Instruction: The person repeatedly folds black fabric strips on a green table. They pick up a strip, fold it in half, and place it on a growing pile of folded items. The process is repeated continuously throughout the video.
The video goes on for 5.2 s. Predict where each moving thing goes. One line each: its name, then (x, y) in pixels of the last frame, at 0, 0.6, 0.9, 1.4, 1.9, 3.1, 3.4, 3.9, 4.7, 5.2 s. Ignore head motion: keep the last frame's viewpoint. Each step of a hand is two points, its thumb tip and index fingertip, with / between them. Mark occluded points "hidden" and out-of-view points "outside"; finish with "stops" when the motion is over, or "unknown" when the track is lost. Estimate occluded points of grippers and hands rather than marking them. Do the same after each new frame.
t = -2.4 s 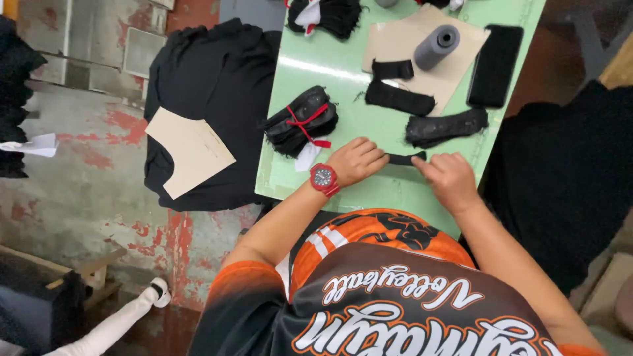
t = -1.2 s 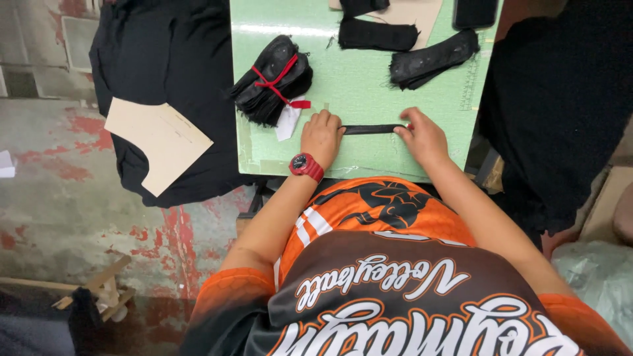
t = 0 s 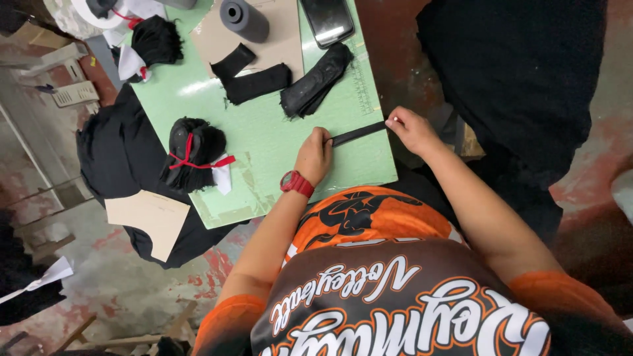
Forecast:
black fabric strip: (357, 133) (366, 134) (396, 123) (316, 156) (322, 154) (300, 144) (301, 143) (293, 150) stops
small red marking pencil: (394, 120) (393, 124) (413, 118) hidden hidden (333, 124) (329, 125) (343, 105) (283, 154) (299, 142)
left hand: (331, 142)/(327, 139) (344, 142)/(344, 141) (389, 128)/(391, 129) (304, 174)/(295, 158) (305, 169)/(301, 166) (330, 165)/(322, 137) (329, 166)/(324, 138) (311, 179)/(301, 148) (294, 193)/(286, 167) (295, 194)/(288, 167)
right hand: (387, 122)/(389, 120) (391, 122)/(391, 121) (410, 116)/(414, 118) (328, 157)/(323, 131) (343, 158)/(338, 140) (331, 122)/(328, 120) (327, 124)/(325, 123) (340, 98)/(343, 99) (279, 153)/(281, 152) (293, 141)/(297, 140)

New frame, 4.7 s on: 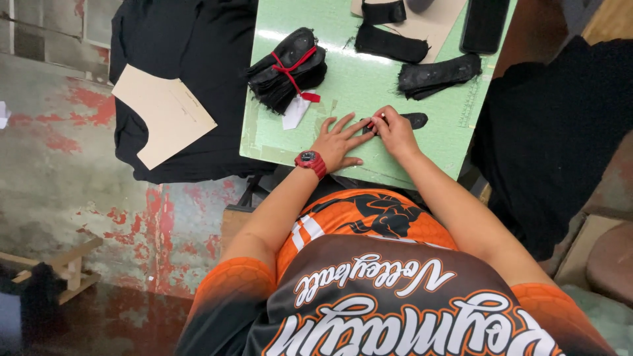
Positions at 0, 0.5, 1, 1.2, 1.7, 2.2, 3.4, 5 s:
small red marking pencil: (376, 121) (397, 118) (391, 118) (411, 116) (419, 115) (426, 114) hidden hidden
left hand: (361, 163)/(373, 134) (361, 164)/(373, 135) (360, 162)/(374, 134) (361, 162)/(374, 133) (361, 162)/(375, 133) (370, 129)/(362, 115) unknown
right hand: (373, 118)/(374, 118) (393, 114)/(395, 116) (380, 116)/(392, 119) (410, 110)/(412, 115) (399, 113)/(409, 118) (427, 113)/(426, 113) (416, 72)/(414, 68) (423, 129)/(423, 132)

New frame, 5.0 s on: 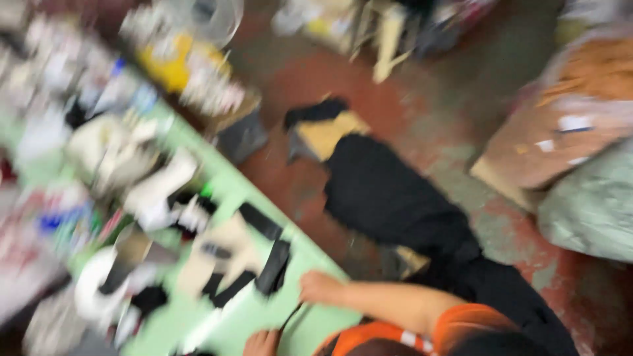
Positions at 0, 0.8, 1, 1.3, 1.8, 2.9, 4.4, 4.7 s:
black fabric strip: (290, 316) (295, 322) (294, 322) (293, 320) (294, 322) (327, 276) hidden (282, 340)
left hand: (283, 340)/(280, 331) (276, 347)/(277, 348) (278, 347)/(274, 347) (277, 341)/(272, 345) (283, 344)/(272, 345) (319, 281)/(319, 280) unknown
right hand: (297, 299)/(302, 299) (314, 307)/(313, 300) (312, 308)/(312, 300) (309, 305)/(313, 297) (309, 307)/(305, 296) (338, 272)/(338, 269) (304, 315)/(301, 311) (293, 321)/(295, 316)

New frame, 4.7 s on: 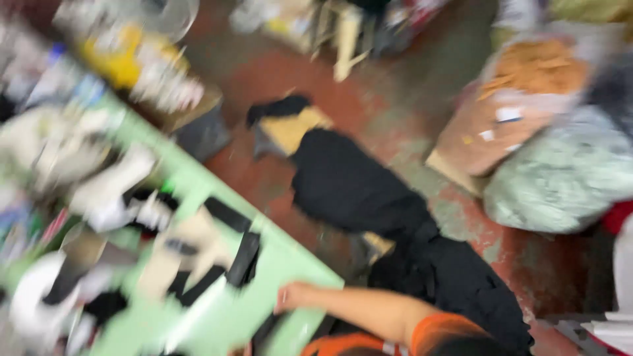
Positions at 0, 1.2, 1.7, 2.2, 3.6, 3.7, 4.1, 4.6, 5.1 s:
black fabric strip: (265, 329) (252, 322) (248, 326) (249, 325) (245, 326) (242, 330) (244, 326) stops
small red marking pencil: hidden (274, 301) (261, 297) (234, 336) (234, 331) (241, 320) (248, 314) (257, 308) (276, 274)
right hand: (275, 310)/(276, 304) (271, 304)/(270, 301) (258, 299)/(256, 298) (229, 339)/(230, 338) (226, 337)/(235, 330) (235, 324)/(239, 322) (239, 330)/(246, 322) (254, 310)/(257, 307) (273, 278)/(273, 281)

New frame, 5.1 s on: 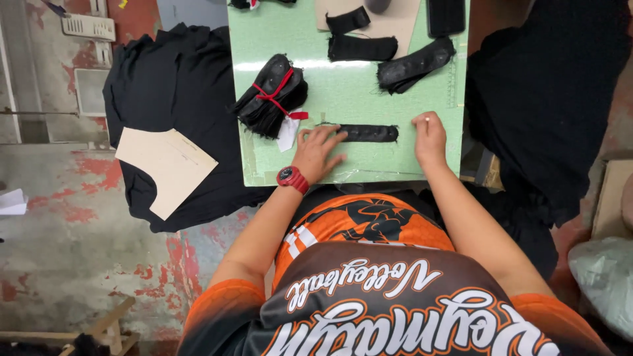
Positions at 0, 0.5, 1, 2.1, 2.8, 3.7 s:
black fabric strip: (364, 133) (393, 116) (415, 66) hidden hidden hidden
left hand: (342, 158)/(346, 135) (370, 122)/(363, 118) (387, 76)/(377, 59) (360, 149)/(363, 148) (358, 147)/(359, 147) (353, 144)/(345, 142)
right hand: (416, 122)/(412, 124) (422, 114)/(427, 112) (435, 62)/(442, 41) (410, 149)/(406, 131) (404, 147)/(403, 132) (403, 141)/(405, 135)

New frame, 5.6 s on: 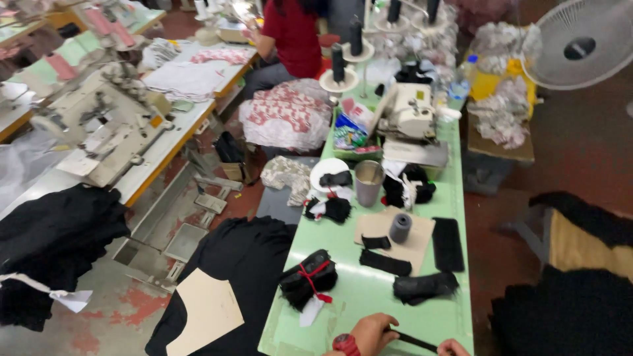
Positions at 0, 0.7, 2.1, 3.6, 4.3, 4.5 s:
black fabric strip: (415, 342) (460, 353) (398, 341) (373, 331) stops
small red marking pencil: hidden hidden hidden (430, 332) (359, 323) (359, 323)
left hand: (398, 335)/(397, 325) (457, 349)/(448, 346) (376, 332)/(375, 333) outside/(387, 346) outside/(354, 333) outside/(354, 333)

